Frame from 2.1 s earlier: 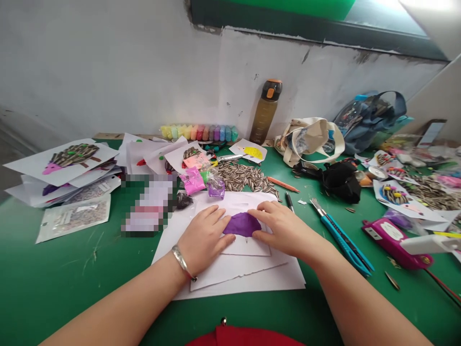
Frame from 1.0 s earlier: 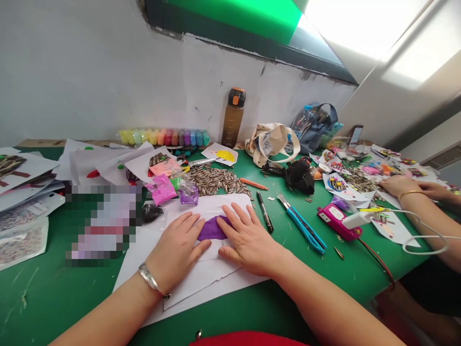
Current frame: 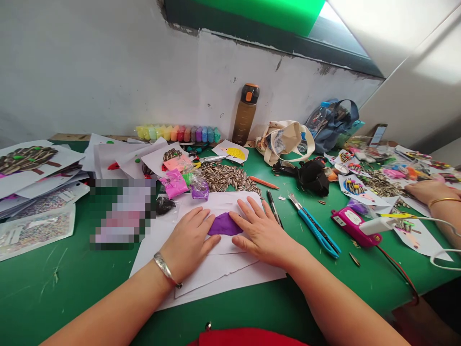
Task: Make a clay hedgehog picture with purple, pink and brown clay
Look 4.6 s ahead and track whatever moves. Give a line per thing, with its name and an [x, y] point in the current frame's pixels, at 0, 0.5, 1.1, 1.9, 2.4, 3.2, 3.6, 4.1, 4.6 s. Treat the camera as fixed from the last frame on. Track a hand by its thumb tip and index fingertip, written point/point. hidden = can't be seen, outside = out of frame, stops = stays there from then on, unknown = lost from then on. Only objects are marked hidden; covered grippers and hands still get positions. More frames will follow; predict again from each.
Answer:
right hand: [234, 239]/[230, 213] [233, 237]/[230, 210] [220, 242]/[218, 218] [221, 241]/[221, 217] [220, 241]/[219, 217] [236, 233]/[234, 216] [234, 232]/[232, 216] [238, 234]/[232, 218] [232, 250]/[225, 225]

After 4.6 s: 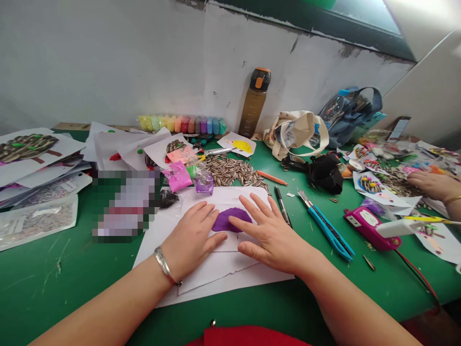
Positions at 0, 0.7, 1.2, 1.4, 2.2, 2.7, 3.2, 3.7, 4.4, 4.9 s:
left hand: [225, 234]/[221, 213] [218, 237]/[220, 213] [213, 237]/[218, 212] [210, 236]/[216, 211] [211, 239]/[217, 211] [213, 238]/[216, 213] stops
right hand: [237, 247]/[229, 221] [232, 255]/[224, 224] [221, 262]/[214, 229] [218, 260]/[213, 226] [212, 250]/[210, 223] [214, 243]/[212, 215] [218, 242]/[215, 216] [222, 240]/[221, 215] [229, 233]/[229, 212] [231, 228]/[229, 211]

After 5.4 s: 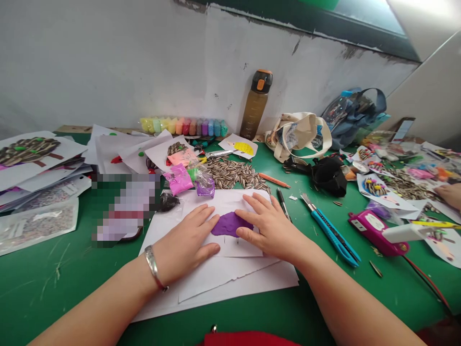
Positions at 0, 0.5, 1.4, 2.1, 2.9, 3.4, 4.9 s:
right hand: [237, 231]/[234, 215] [243, 230]/[238, 215] [247, 233]/[239, 213] [249, 233]/[241, 219] [253, 234]/[243, 214] [252, 231]/[243, 214] [242, 232]/[237, 212]

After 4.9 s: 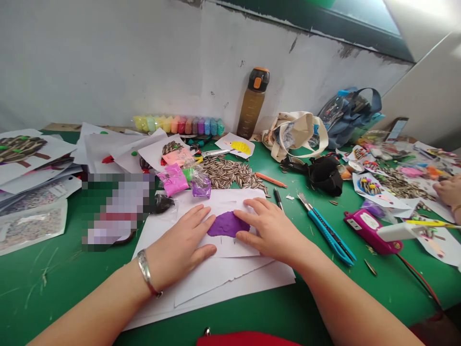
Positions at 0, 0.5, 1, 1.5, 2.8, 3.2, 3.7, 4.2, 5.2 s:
right hand: [238, 233]/[234, 213] [238, 234]/[233, 213] [231, 234]/[228, 213] [232, 234]/[228, 212] [230, 259]/[222, 229] [235, 253]/[229, 224] [231, 252]/[225, 223] [224, 264]/[217, 227] [217, 260]/[216, 218]

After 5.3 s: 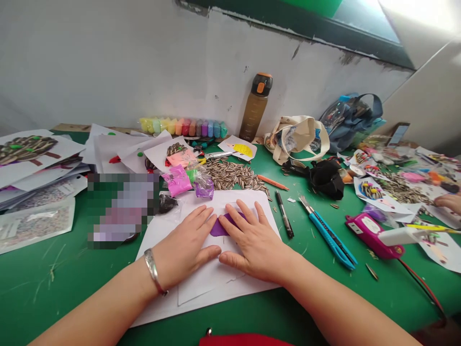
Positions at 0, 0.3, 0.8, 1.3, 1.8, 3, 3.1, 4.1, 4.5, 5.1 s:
right hand: [221, 259]/[220, 218] [224, 253]/[224, 215] [232, 253]/[236, 213] [230, 259]/[234, 218] [230, 279]/[227, 228] [238, 262]/[234, 232] [240, 261]/[236, 231] [240, 267]/[234, 231] [236, 271]/[229, 233] [252, 217]/[243, 210]

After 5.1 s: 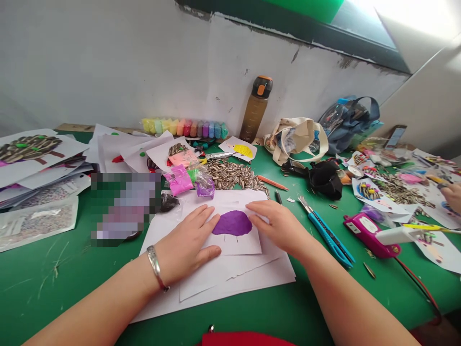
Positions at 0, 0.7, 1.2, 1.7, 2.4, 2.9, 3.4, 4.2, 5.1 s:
left hand: [217, 248]/[220, 217] [211, 246]/[218, 225] stops
right hand: [252, 216]/[243, 209] [271, 198]/[265, 198] [245, 206]/[236, 206] [241, 208]/[233, 210] [240, 210]/[234, 214] [243, 210]/[237, 214] [239, 209]/[233, 213] [236, 208]/[229, 213] [230, 210]/[225, 216]

